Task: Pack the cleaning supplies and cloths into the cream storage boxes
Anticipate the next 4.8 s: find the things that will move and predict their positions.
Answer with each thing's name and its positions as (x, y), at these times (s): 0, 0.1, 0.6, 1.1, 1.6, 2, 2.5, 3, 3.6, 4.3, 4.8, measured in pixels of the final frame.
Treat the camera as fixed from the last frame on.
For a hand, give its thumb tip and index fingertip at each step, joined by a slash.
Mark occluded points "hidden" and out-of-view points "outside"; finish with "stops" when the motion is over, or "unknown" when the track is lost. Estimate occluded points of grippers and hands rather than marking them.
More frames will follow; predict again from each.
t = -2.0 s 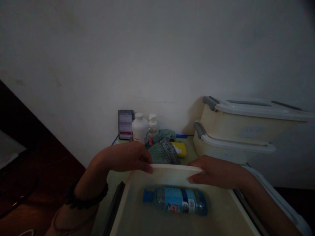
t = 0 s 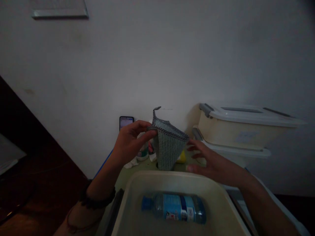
green cloth with checkered trim: (169, 144) (172, 144) (179, 145) (179, 146) (174, 145) (181, 150) (174, 157) (179, 163) (183, 159) (180, 158) (182, 151)
left hand: (156, 131)/(153, 130) (158, 132)/(152, 130) (167, 154)/(164, 136) (163, 142)/(162, 138) (157, 131)/(151, 124) (165, 148)/(162, 125) (170, 158)/(175, 136) (179, 171)/(177, 166) (182, 178)/(178, 162) (183, 171)/(177, 155) (146, 133)/(145, 124)
right hand: (187, 168)/(183, 141) (184, 174)/(179, 143) (194, 148)/(187, 148) (196, 146)/(190, 135) (191, 152)/(196, 122) (198, 141)/(195, 124) (184, 161)/(179, 155) (180, 168)/(189, 177) (181, 169)/(191, 171) (185, 165)/(188, 160) (212, 142)/(212, 131)

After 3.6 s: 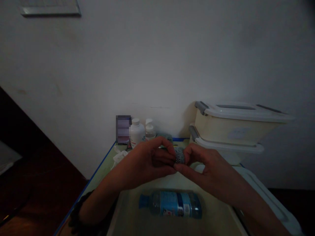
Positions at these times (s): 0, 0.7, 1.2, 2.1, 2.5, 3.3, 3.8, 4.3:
green cloth with checkered trim: (178, 157) (175, 155) (177, 148) (173, 144) (171, 140) (177, 145) (181, 148) (179, 151)
left hand: (177, 174)/(173, 159) (177, 168)/(172, 153) (141, 132)/(141, 123) (130, 127)/(134, 121) (135, 131)/(136, 122) (132, 123)/(130, 121) (136, 136)/(138, 127) (136, 137)/(140, 130)
right hand: (176, 166)/(186, 168) (180, 162)/(183, 157) (206, 139)/(206, 128) (210, 128)/(207, 125) (200, 141)/(198, 129) (210, 126)/(209, 133) (218, 123)/(205, 122) unknown

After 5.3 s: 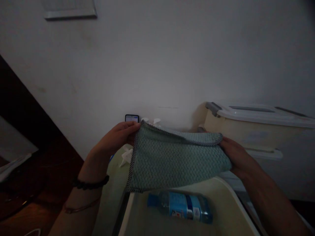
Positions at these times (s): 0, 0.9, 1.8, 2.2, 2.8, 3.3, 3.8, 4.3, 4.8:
green cloth with checkered trim: (175, 157) (185, 159) (176, 139) (180, 153) (189, 155) (191, 157) (188, 184) (182, 220) (178, 219)
left hand: (143, 126)/(142, 132) (149, 140)/(154, 131) (135, 125)/(133, 123) (138, 122)/(137, 119) (143, 130)/(143, 130) (144, 136)/(139, 132) (146, 162)/(155, 154) (155, 210)/(158, 203) unknown
right hand: (207, 138)/(201, 133) (213, 130)/(212, 119) (210, 139)/(207, 138) (209, 137)/(208, 138) (215, 138)/(215, 138) (220, 139)/(219, 138) (231, 180)/(213, 165) (228, 214)/(222, 209) (204, 189)/(192, 174)

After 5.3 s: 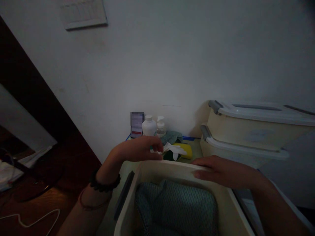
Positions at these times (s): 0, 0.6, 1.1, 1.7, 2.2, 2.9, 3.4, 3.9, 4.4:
green cloth with checkered trim: (176, 207) (176, 207) (176, 207) (176, 207) (176, 207) (160, 193) (172, 171) (164, 201) (160, 192)
left hand: (162, 159)/(162, 157) (153, 165)/(153, 165) (146, 164)/(146, 164) (147, 159)/(146, 159) (148, 165)/(147, 162) (149, 161)/(149, 159) (150, 161)/(155, 161) (139, 179)/(149, 176) (154, 167)/(156, 164)
right hand: (194, 174)/(194, 178) (194, 173)/(191, 176) (184, 171)/(187, 177) (178, 161)/(180, 164) (180, 165)/(185, 171) (185, 179)/(180, 180) (198, 156)/(194, 150) unknown

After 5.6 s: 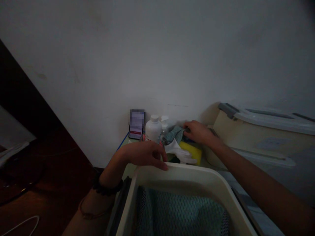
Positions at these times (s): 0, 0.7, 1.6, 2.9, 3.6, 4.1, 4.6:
green cloth with checkered trim: (175, 134) (202, 140) (179, 162) (195, 149) (185, 147) (186, 138) (189, 142)
left hand: (169, 169)/(166, 166) (170, 158)/(174, 127) (161, 123)/(160, 132) (153, 123)/(144, 122) (138, 111)/(139, 119) (140, 120)/(125, 119) (141, 119)/(142, 111)
right hand: (183, 132)/(184, 130) (211, 136)/(214, 136) (197, 162)/(191, 142) (226, 158)/(216, 142) (226, 160)/(216, 149) (226, 146)/(224, 144) (230, 138)/(231, 135)

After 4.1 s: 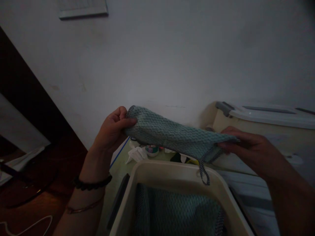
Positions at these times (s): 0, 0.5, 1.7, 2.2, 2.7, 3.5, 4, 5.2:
green cloth with checkered trim: (177, 136) (180, 140) (187, 147) (189, 142) (190, 136) (186, 135) (183, 137) (187, 217)
left hand: (135, 121)/(123, 121) (136, 120)/(137, 113) (148, 124)/(147, 110) (146, 120)/(143, 115) (144, 120)/(140, 116) (143, 117)/(145, 116) (142, 114)/(140, 123) (144, 177)/(142, 201)
right hand: (219, 144)/(217, 142) (223, 136)/(224, 133) (229, 131)/(224, 129) (230, 129)/(224, 122) unknown

